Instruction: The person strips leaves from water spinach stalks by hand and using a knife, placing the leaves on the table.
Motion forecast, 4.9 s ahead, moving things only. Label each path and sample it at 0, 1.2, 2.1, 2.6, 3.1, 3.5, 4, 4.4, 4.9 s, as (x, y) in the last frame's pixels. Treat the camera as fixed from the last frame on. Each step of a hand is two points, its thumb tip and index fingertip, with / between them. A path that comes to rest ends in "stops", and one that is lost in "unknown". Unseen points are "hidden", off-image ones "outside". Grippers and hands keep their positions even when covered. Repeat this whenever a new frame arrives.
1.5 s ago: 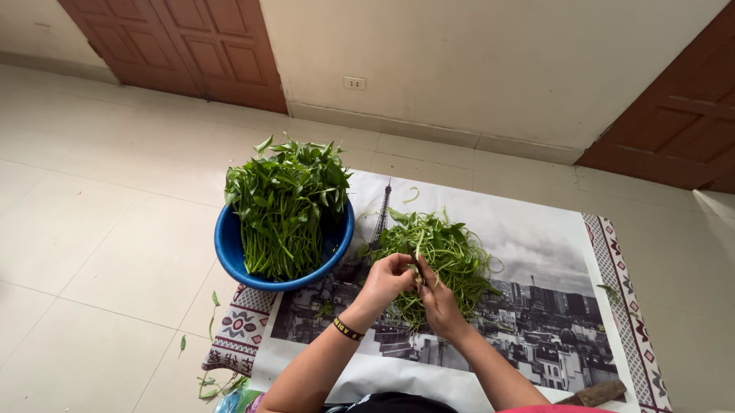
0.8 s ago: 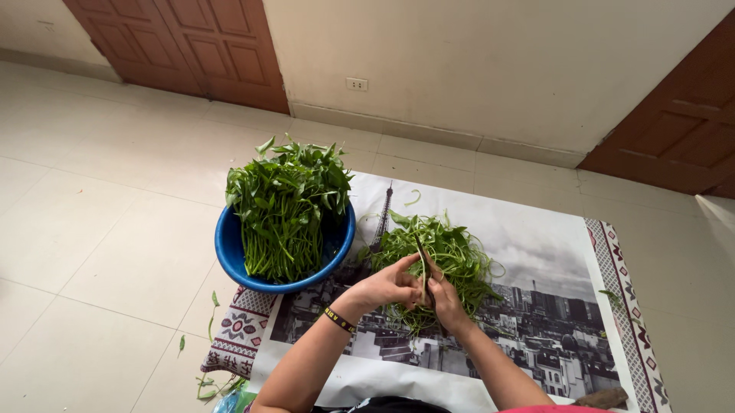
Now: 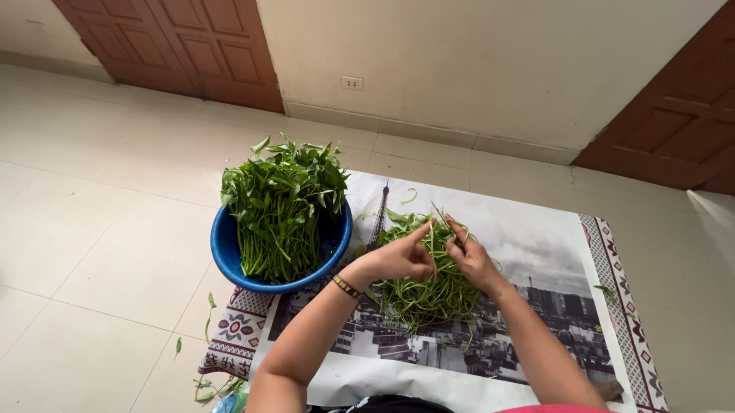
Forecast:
dark-bladed knife: (455, 234) (433, 261) (443, 258) (446, 266) (434, 262) (438, 258) (458, 253) (455, 267) (436, 274)
water spinach stalk: (435, 225) (419, 243) (431, 265) (429, 246) (429, 255) (437, 254) hidden hidden hidden
water spinach stalk: hidden hidden hidden hidden hidden hidden hidden (272, 229) (346, 226)
left hand: (426, 271)/(429, 221) (416, 240)/(420, 240) (422, 276)/(441, 254) (417, 245)/(421, 241) (425, 252)/(427, 246) (423, 282)/(429, 241) (420, 288)/(422, 242) (276, 252)/(273, 249) (352, 249)/(353, 243)
right hand: (449, 246)/(450, 219) (426, 270)/(432, 235) (445, 255)/(437, 235) (443, 270)/(447, 241) (430, 270)/(430, 247) (435, 267)/(435, 243) (462, 238)/(453, 236) (458, 261)/(451, 261) (441, 266)/(434, 290)

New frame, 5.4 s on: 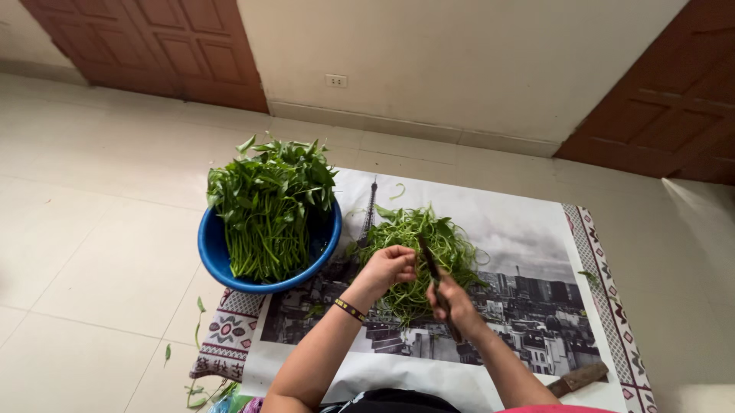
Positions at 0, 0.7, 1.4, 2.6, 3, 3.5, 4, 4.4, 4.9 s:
dark-bladed knife: (438, 285) (425, 284) (434, 273) (434, 267) (434, 275) (411, 286) (416, 280) (425, 273) (450, 262)
water spinach stalk: hidden hidden hidden (317, 224) (410, 255) (408, 260) (411, 264) (421, 268) hidden
left hand: (413, 257)/(414, 257) (417, 255)/(418, 256) (418, 274)/(424, 255) (326, 237)/(324, 241) (406, 264)/(404, 256) (405, 253)/(406, 255) (410, 258)/(413, 262) (417, 275)/(423, 263) (407, 268)/(411, 247)
right hand: (440, 285)/(429, 263) (430, 299)/(425, 266) (433, 281)/(433, 252) (436, 265)/(428, 250) (439, 274)/(424, 257) (420, 303)/(411, 270) (423, 294)/(418, 263) (426, 285)/(428, 254) (450, 267)/(461, 248)

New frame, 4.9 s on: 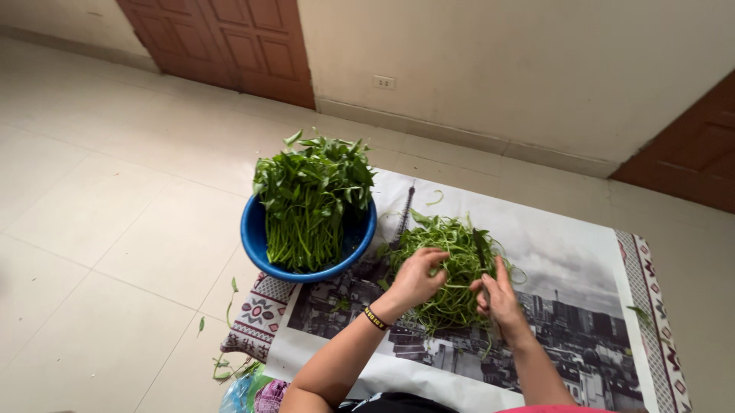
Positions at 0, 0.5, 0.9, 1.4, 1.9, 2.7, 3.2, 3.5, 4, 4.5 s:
dark-bladed knife: (487, 273) (485, 276) (456, 286) (491, 282) (468, 286) (465, 280) (464, 280) (469, 280) (474, 275) (494, 275)
water spinach stalk: hidden (283, 209) (405, 235) (470, 265) (467, 251) (467, 260) (466, 266) (462, 266) (470, 271) hidden
left hand: (443, 273)/(449, 253) (287, 223)/(277, 221) (407, 253)/(411, 249) (461, 289)/(463, 284) (458, 251)/(464, 250) (460, 268)/(466, 269) (455, 276)/(460, 278) (455, 288)/(463, 273) (453, 300)/(471, 260) (313, 228)/(301, 230)
right hand: (487, 278)/(500, 260) (487, 278)/(483, 257) (464, 286)/(443, 269) (499, 284)/(479, 262) (474, 309)/(475, 272) (471, 302)/(474, 265) (468, 302)/(470, 265) (470, 296)/(472, 264) (478, 282)/(469, 264) (498, 272)/(486, 258)

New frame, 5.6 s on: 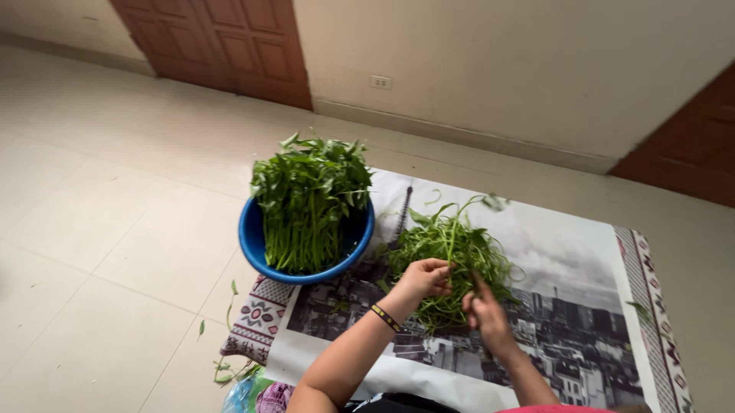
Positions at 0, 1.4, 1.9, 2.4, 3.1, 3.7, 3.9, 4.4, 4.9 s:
dark-bladed knife: (479, 297) (455, 283) (462, 272) (476, 275) (463, 283) (473, 285) (460, 282) (472, 279) (481, 282)
water spinach stalk: (455, 232) (451, 268) (454, 278) (461, 276) (462, 263) (471, 275) (460, 266) (457, 262) (458, 276)
left hand: (447, 268)/(452, 267) (446, 299)/(453, 271) (446, 310)/(453, 274) (444, 311)/(458, 300) (455, 260)/(458, 258) (459, 303)/(468, 267) (455, 279)/(457, 274) (450, 273)/(463, 264) (441, 282)/(444, 279)
right hand: (480, 299)/(479, 268) (459, 293)/(458, 264) (460, 277)/(459, 251) (475, 262)/(468, 269) (467, 305)/(469, 266) (475, 293)/(476, 261) (468, 305)/(467, 269) (473, 276)/(468, 255) (484, 276)/(475, 282)

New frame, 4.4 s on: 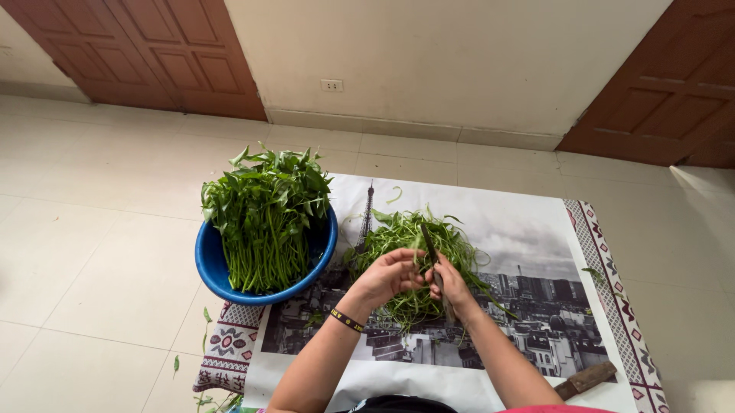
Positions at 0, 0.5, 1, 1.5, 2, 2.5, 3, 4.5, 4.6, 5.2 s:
dark-bladed knife: (436, 268) (443, 271) (412, 286) (428, 282) (426, 282) (458, 238) (469, 259) (450, 272) (443, 272) (450, 277)
water spinach stalk: (419, 255) (422, 268) (407, 264) (422, 269) (422, 269) (464, 250) (458, 276) (446, 275) (442, 280) (433, 276)
left hand: (412, 268)/(424, 257) (407, 277)/(411, 273) (402, 263)/(406, 262) (415, 284)/(419, 263) (416, 278)/(419, 268) (416, 248)/(416, 229) (425, 284)/(429, 282) (432, 300)/(446, 259) (435, 278)/(439, 265) (429, 277)/(443, 256)
right hand: (436, 266)/(430, 246) (446, 265)/(438, 272) (419, 306)/(414, 271) (429, 292)/(427, 259) (429, 296)/(427, 263) (453, 253)/(455, 223) (457, 275)/(466, 245) (452, 278)/(448, 251) (449, 282)/(446, 255) (452, 269)/(441, 263)

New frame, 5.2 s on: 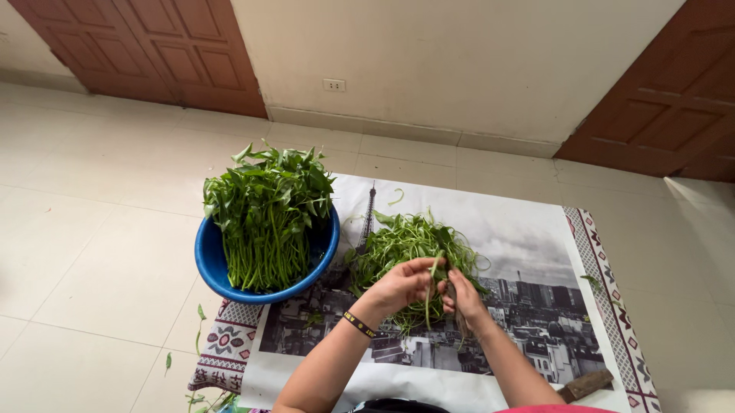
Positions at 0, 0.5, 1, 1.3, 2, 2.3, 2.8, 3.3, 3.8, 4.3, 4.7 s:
dark-bladed knife: (449, 282) (458, 272) (429, 280) (441, 274) (442, 258) (429, 258) (446, 256) (464, 259) (448, 272) (456, 282) (453, 284)
water spinach stalk: (433, 280) (436, 269) (425, 260) (438, 257) (438, 252) (424, 251) hidden hidden hidden hidden hidden
water spinach stalk: hidden hidden hidden hidden hidden hidden hidden hidden hidden (276, 221) (313, 208)
left hand: (430, 281)/(443, 260) (421, 277)/(426, 275) (422, 268)/(432, 259) (431, 273)/(434, 261) (425, 271)/(434, 248) (421, 256)/(426, 248) (425, 276)/(432, 234) (296, 241)/(282, 238) (287, 254)/(276, 252) (279, 243)/(271, 236) (307, 239)/(309, 239)
right hand: (451, 274)/(440, 267) (463, 265)/(441, 253) (435, 298)/(437, 264) (441, 285)/(441, 253) (442, 270)/(439, 239) (435, 273)/(432, 244) (449, 253)/(439, 237) (461, 262)/(454, 244) (449, 279)/(442, 258) (455, 287)/(449, 267) (451, 291)/(447, 268)

